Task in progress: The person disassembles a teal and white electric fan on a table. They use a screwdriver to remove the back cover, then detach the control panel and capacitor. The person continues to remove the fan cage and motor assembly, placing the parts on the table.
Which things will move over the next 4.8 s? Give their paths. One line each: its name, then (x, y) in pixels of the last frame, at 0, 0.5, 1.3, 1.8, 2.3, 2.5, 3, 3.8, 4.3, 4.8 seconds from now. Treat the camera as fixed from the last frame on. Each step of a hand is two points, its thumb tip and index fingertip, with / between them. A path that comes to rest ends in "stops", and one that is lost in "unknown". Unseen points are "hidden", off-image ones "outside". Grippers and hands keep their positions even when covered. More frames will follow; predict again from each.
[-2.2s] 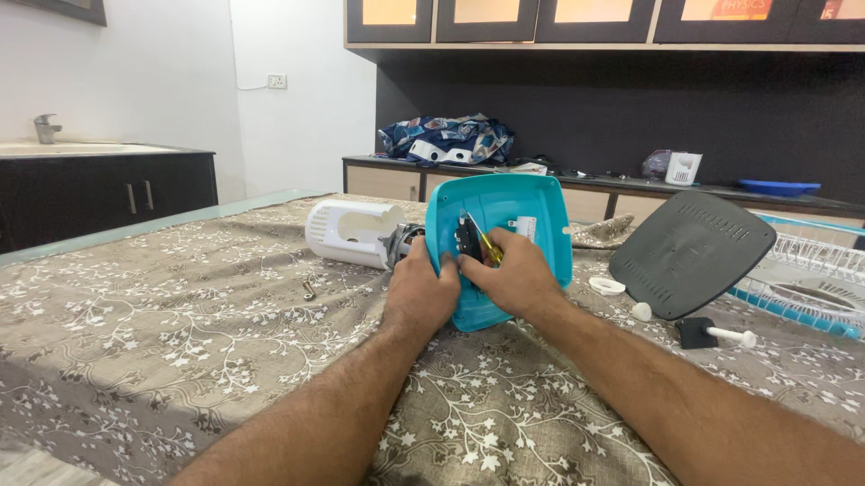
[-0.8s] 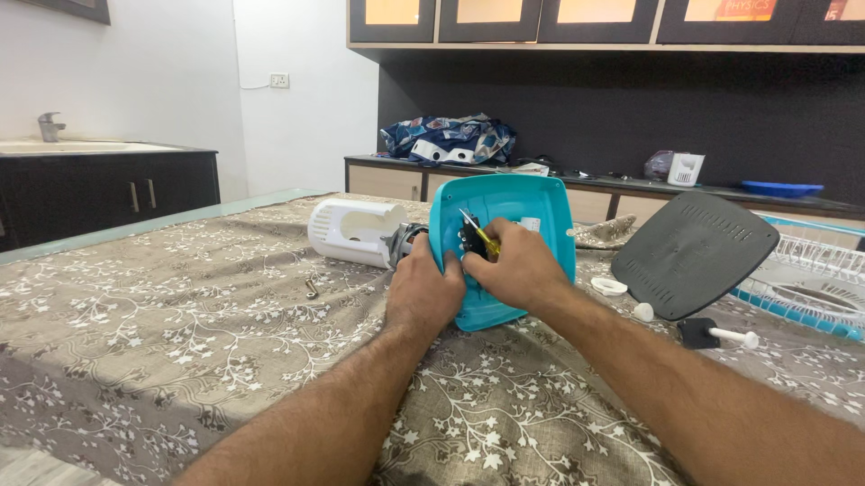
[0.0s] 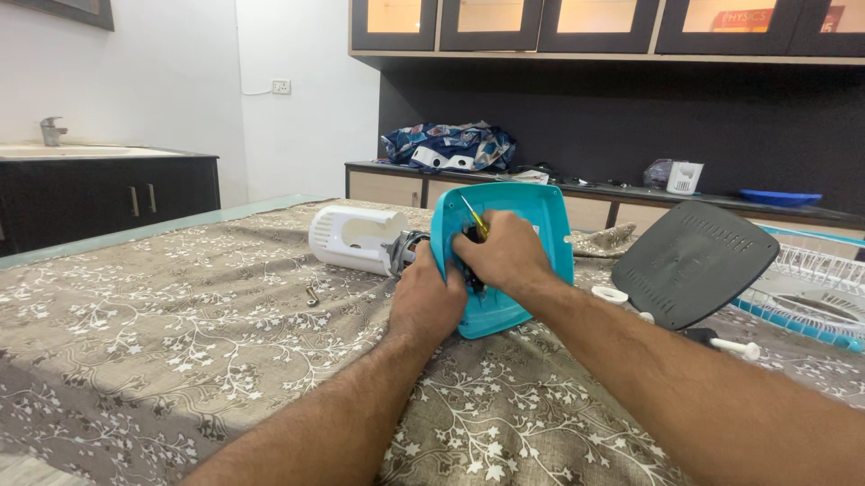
yellow-handled screwdriver: (481, 224) (489, 227) (493, 239) (495, 245) (495, 240) (510, 240) (502, 238) (499, 240) (520, 239) (613, 278)
black push-button switch panel: (470, 259) (473, 263) (473, 256) (473, 253) (470, 256) (481, 259) (476, 259) (476, 254) (501, 255) (601, 323)
left hand: (452, 264)/(437, 259) (454, 265)/(437, 259) (455, 264)/(436, 260) (454, 264)/(436, 260) (453, 264)/(438, 262) (454, 265)/(438, 261) (454, 265)/(436, 259) (454, 273)/(437, 252) (449, 274)/(427, 242) (449, 268)/(428, 244)
right hand: (456, 240)/(481, 243) (458, 236)/(483, 247) (468, 258)/(488, 261) (470, 260)/(489, 267) (459, 255)/(477, 252) (470, 251)/(484, 253) (466, 255)/(486, 257) (466, 251)/(481, 255) (495, 260)/(507, 269) (606, 292)/(616, 308)

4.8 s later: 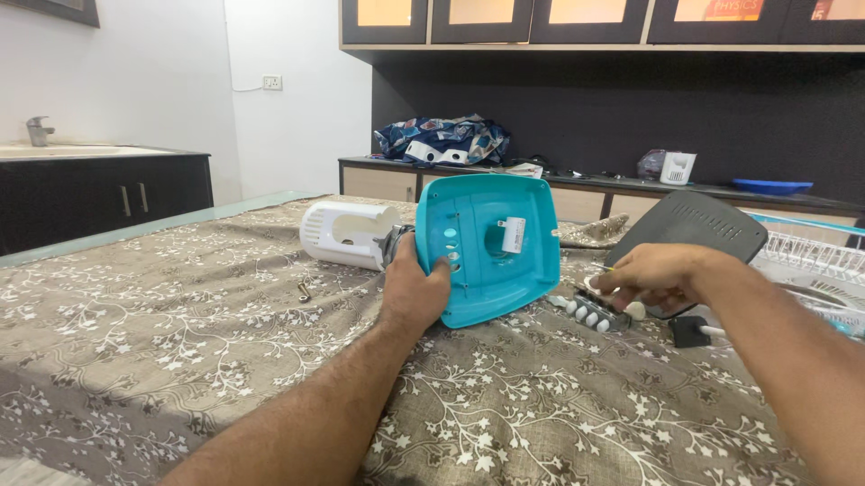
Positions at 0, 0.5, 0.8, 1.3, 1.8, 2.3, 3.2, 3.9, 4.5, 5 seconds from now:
yellow-handled screwdriver: (607, 269) (552, 231) (530, 235) (521, 231) (522, 230) (522, 231) (521, 227) (520, 224) (524, 230) (516, 228)
left hand: (442, 260)/(421, 237) (444, 231)/(409, 190) (490, 213)/(486, 187) (460, 231)/(474, 206) (460, 239)/(468, 229) (463, 239)/(469, 230) (466, 243)/(479, 225) (466, 243)/(479, 231) stops
right hand: (599, 282)/(609, 298) (555, 235)/(547, 249) (538, 245)/(535, 255) (533, 233)/(533, 252) (533, 229)/(535, 253) (533, 231)/(533, 255) (523, 234)/(542, 245) (524, 225)/(546, 247) (529, 218)/(539, 263) (521, 227)/(551, 250)

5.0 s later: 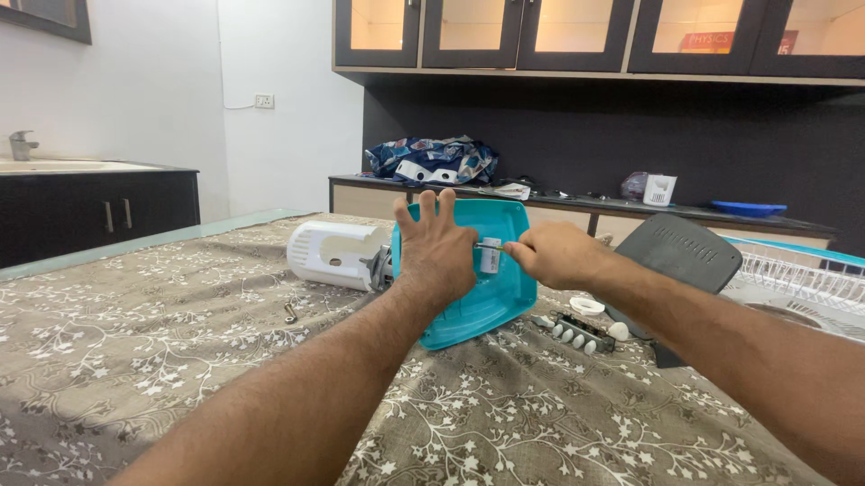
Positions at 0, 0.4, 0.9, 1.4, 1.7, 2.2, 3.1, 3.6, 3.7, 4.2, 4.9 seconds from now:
right hand: (506, 248)/(535, 270) (501, 256)/(529, 263) (503, 246)/(528, 277) (496, 257)/(531, 268) (504, 241)/(516, 273) (496, 264)/(517, 266) (495, 256)/(530, 260) (499, 245)/(533, 263) (494, 252)/(525, 255) (499, 248)/(526, 258) (502, 241)/(537, 271)

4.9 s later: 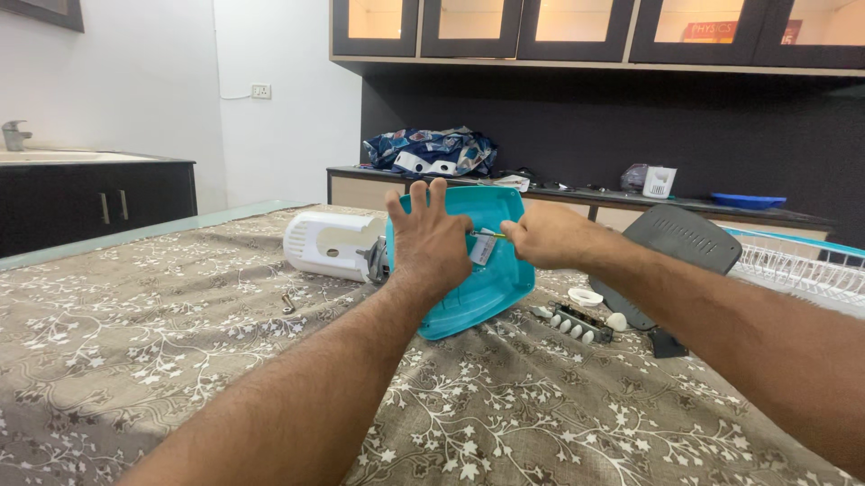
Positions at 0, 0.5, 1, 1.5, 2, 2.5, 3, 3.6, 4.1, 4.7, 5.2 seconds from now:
yellow-handled screwdriver: (499, 235) (496, 232) (501, 233) (497, 233) (503, 238) (488, 222) stops
right hand: (500, 231)/(535, 261) (501, 233)/(525, 248) (502, 238)/(524, 243) (501, 235)/(527, 252) (500, 248)/(517, 243) (474, 230)/(489, 235) (475, 233)/(490, 226) (478, 226)/(493, 241) (475, 231)/(489, 254) (472, 230)/(488, 237) (475, 230)/(489, 244)

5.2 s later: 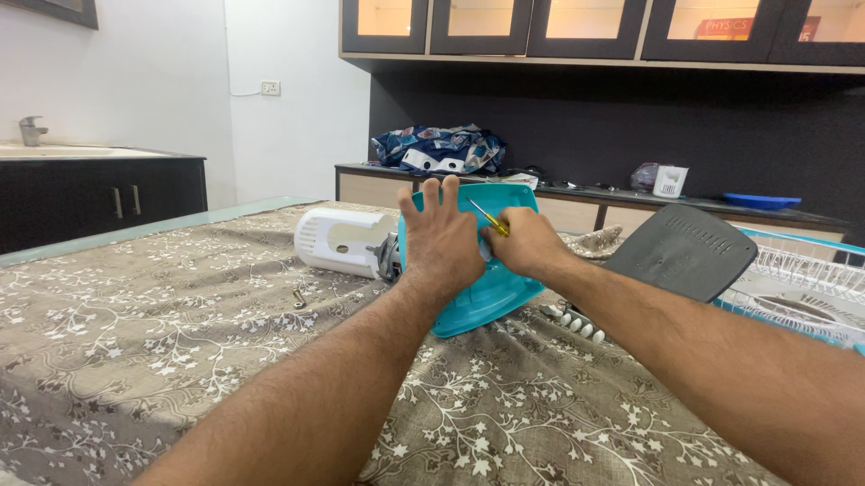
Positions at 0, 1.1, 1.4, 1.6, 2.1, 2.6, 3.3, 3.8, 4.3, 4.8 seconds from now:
yellow-handled screwdriver: (496, 224) (496, 226) (499, 226) (503, 227) (525, 234) (528, 251) (588, 279) (620, 283) (564, 265) (523, 287)
white capacitor: (485, 248) (485, 248) (485, 248) (486, 241) (499, 245) (505, 249) (515, 274) (512, 270) (507, 290) (511, 293)
left hand: (465, 251)/(455, 245) (462, 253)/(455, 246) (462, 252)/(454, 246) (462, 254)/(455, 245) (492, 257)/(483, 234) (502, 262)/(480, 254) (505, 283)/(498, 269) (501, 286)/(502, 261) (482, 285)/(504, 253) (441, 262)/(400, 207)
right hand: (484, 229)/(497, 243) (484, 237)/(496, 242) (486, 236)/(495, 243) (493, 239)/(499, 248) (508, 242)/(513, 257) (507, 258)/(508, 267) (583, 297)/(588, 301) (613, 299)/(620, 315) (547, 277)/(552, 284) (503, 308)/(526, 290)

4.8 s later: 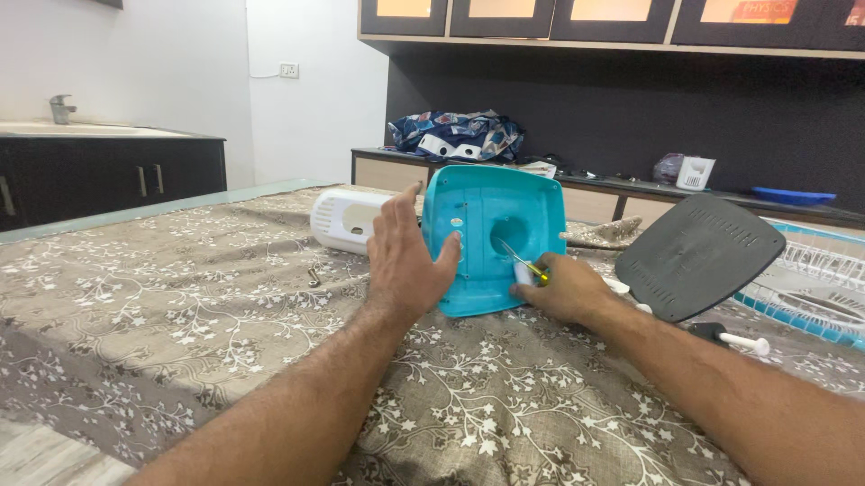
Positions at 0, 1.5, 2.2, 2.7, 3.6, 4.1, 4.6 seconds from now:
teal fan base: (493, 240) (500, 238) (530, 207) (540, 219) stops
yellow-handled screwdriver: (535, 270) (585, 239) (581, 257) (621, 248) (567, 269) stops
metal fan motor: (407, 232) (407, 232) (407, 232) (427, 239) stops
left hand: (453, 241)/(414, 183) (452, 245)/(435, 238) (539, 246)/(526, 231) (434, 246)/(409, 243) (425, 250)/(418, 255) (442, 252)/(422, 253) (476, 287)/(479, 278)
right hand: (514, 291)/(539, 274) (567, 240)/(564, 255) (547, 260)/(555, 260) (599, 251)/(605, 261) (545, 272)/(550, 269) (543, 277)/(544, 290) (543, 277)/(541, 290)

